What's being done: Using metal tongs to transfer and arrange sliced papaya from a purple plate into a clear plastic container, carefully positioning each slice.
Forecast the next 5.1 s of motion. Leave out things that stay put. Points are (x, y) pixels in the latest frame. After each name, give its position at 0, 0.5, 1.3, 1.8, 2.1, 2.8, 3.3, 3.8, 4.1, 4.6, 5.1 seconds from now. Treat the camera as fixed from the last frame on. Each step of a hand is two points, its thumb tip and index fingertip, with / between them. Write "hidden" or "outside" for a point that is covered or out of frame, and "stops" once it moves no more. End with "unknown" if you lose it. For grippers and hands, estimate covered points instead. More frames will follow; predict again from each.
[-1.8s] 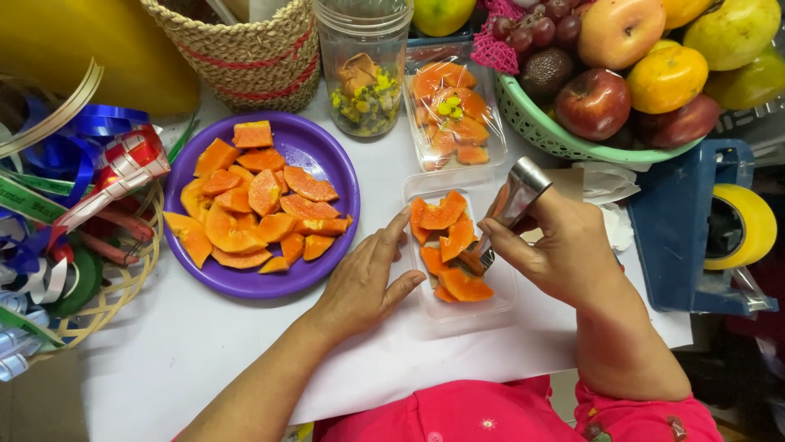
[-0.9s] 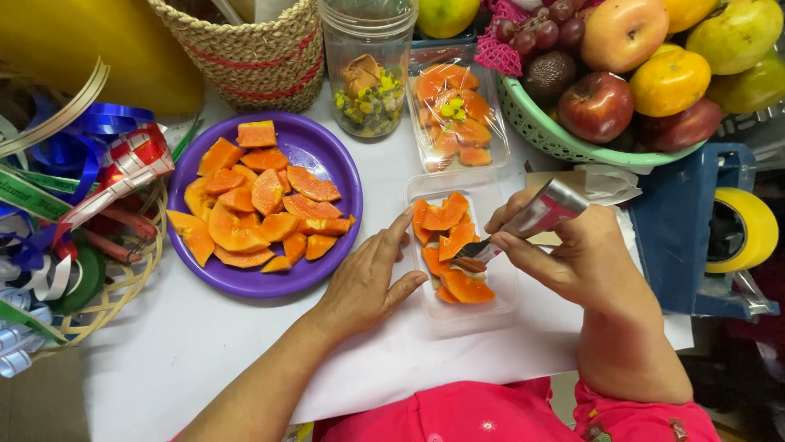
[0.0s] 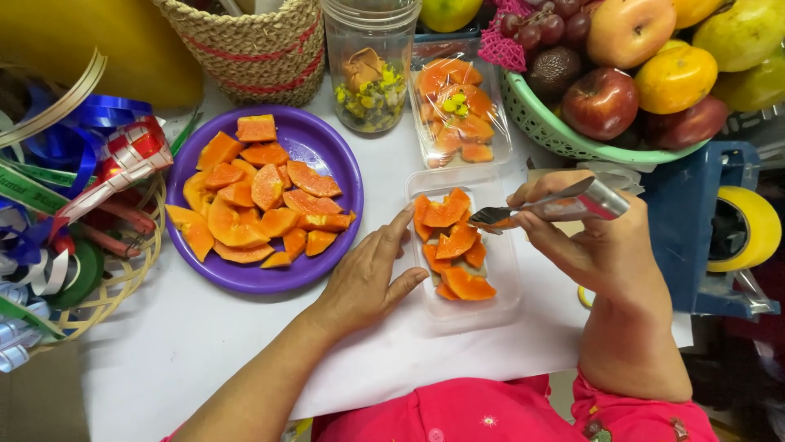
metal tongs: (549, 207) (578, 217) (564, 247) (560, 237) (539, 245) (569, 266) (570, 275) (569, 272) (562, 278) (555, 287) (555, 268)
right hand: (518, 215)/(533, 210) (542, 223)/(558, 210) (526, 260)/(532, 249) (528, 254)/(521, 245) (511, 262)/(508, 242) (539, 288)/(539, 266) (535, 294)/(533, 274) (539, 293)/(533, 265) (533, 303)/(531, 269) (529, 311)/(524, 276) (540, 292)/(531, 260)

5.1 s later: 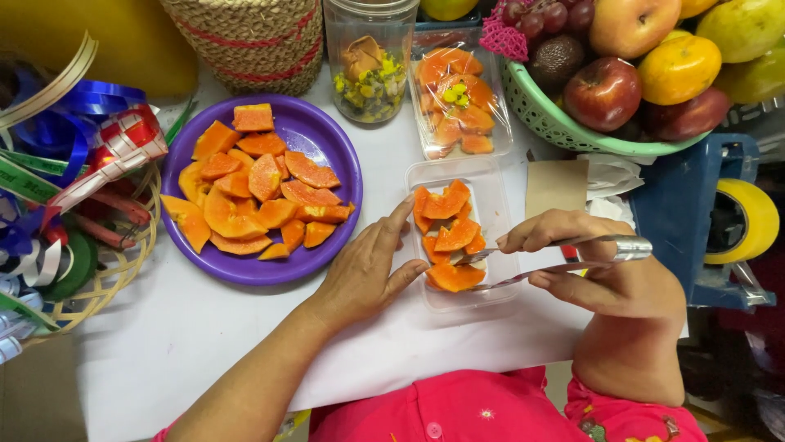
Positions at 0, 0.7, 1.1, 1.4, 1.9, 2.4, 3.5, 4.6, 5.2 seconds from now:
metal tongs: (554, 259) (565, 256) (551, 256) (560, 251) (561, 261) (564, 267) (607, 255) (570, 273) (555, 277)
large curved papaya slice: (455, 277) (456, 276) (454, 278) (462, 270) (463, 270) (465, 269) (462, 266) (458, 261) (454, 261)
right hand: (539, 283)/(530, 251) (543, 285)/(533, 251) (522, 284)/(517, 248) (535, 273)/(525, 243) (538, 286)/(530, 253) (542, 288)/(532, 257) (571, 278)/(570, 257) (547, 293)/(538, 269) (529, 296)/(524, 276)

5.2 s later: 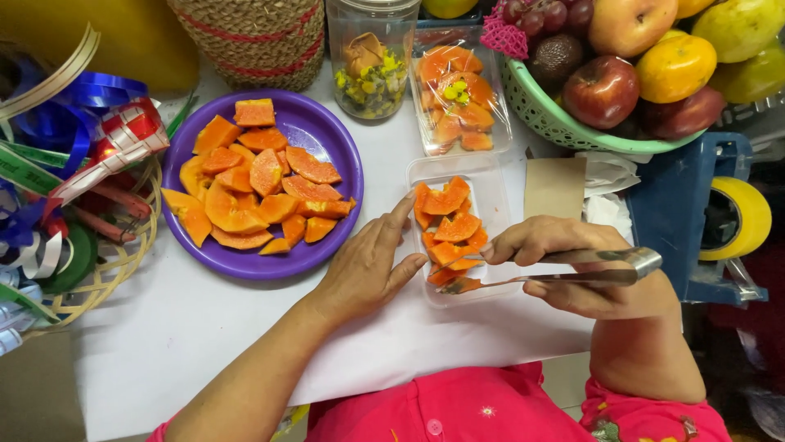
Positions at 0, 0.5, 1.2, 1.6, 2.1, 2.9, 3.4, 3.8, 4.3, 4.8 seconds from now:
metal tongs: (554, 270) (526, 293) (581, 294) (560, 305) (567, 307) (563, 319) (548, 335) (558, 349) (548, 329) (570, 331)
right hand: (528, 289)/(524, 270) (507, 304)/(500, 287) (568, 308)/(559, 296) (543, 316)/(534, 302) (562, 320)/(543, 309) (546, 340)/(559, 314) (527, 352)/(538, 328) (537, 358)/(551, 338) (529, 337)/(543, 323) (551, 337)/(563, 327)

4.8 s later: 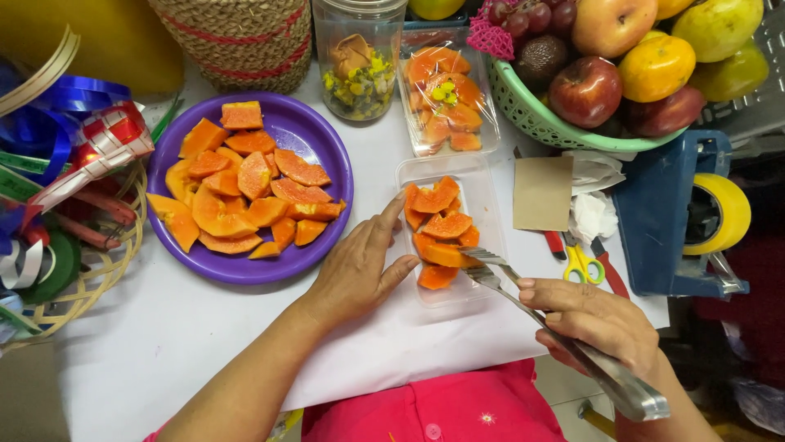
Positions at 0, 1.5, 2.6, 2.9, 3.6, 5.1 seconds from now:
metal tongs: (558, 329) (606, 304) (524, 270) (577, 270) (565, 280) (580, 260)
large curved papaya slice: (449, 255) (434, 236) stops
right hand: (540, 335)/(552, 325) (593, 322)/(609, 298) (501, 273)/(518, 251) (551, 274)/(568, 260) (534, 288)/(549, 268) (598, 263)/(604, 247)

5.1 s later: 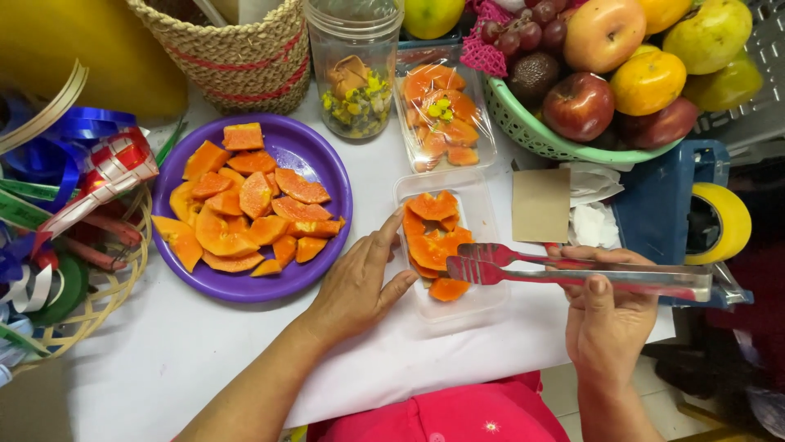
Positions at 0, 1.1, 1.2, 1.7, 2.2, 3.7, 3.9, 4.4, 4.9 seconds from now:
metal tongs: (579, 271) (543, 277) (540, 275) (526, 259) (522, 251) (568, 213) (574, 221) (590, 238) (581, 213)
large curved papaya slice: (428, 252) (422, 256) (422, 253) (419, 228) (419, 223) (435, 204) stops
right hand: (597, 275)/(603, 258) (568, 275)/(564, 268) (564, 275)/(561, 265) (545, 263)/(550, 250) (545, 245)/(549, 237) (576, 199)/(572, 198) (580, 218)/(580, 201) (572, 246)/(569, 226) (587, 207)/(588, 194)

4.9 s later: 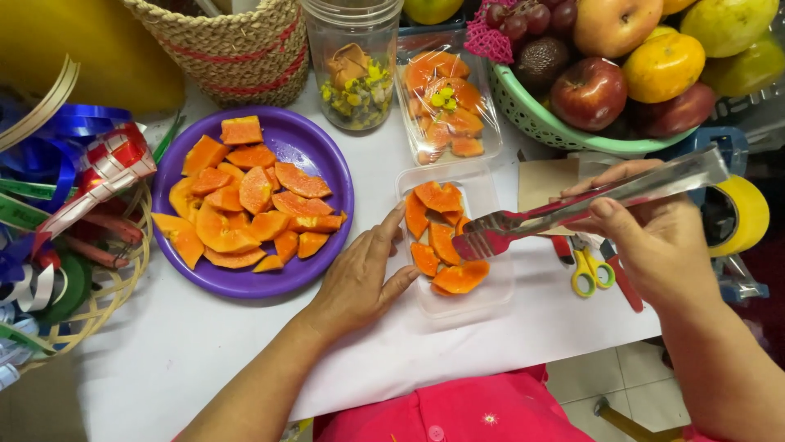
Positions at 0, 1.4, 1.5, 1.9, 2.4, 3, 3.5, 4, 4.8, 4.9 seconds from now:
metal tongs: (589, 206) (520, 237) (527, 227) (552, 195) (557, 230) (528, 252) (551, 237) (582, 235) stops
right hand: (595, 201)/(596, 187) (500, 256)/(510, 232) (511, 238)/(519, 224) (567, 183)/(569, 179) (542, 235)/(554, 220) (508, 261)/(533, 237) (544, 241)/(571, 223) (582, 226)/(598, 217) (585, 231)/(603, 226) (588, 233)/(605, 226)

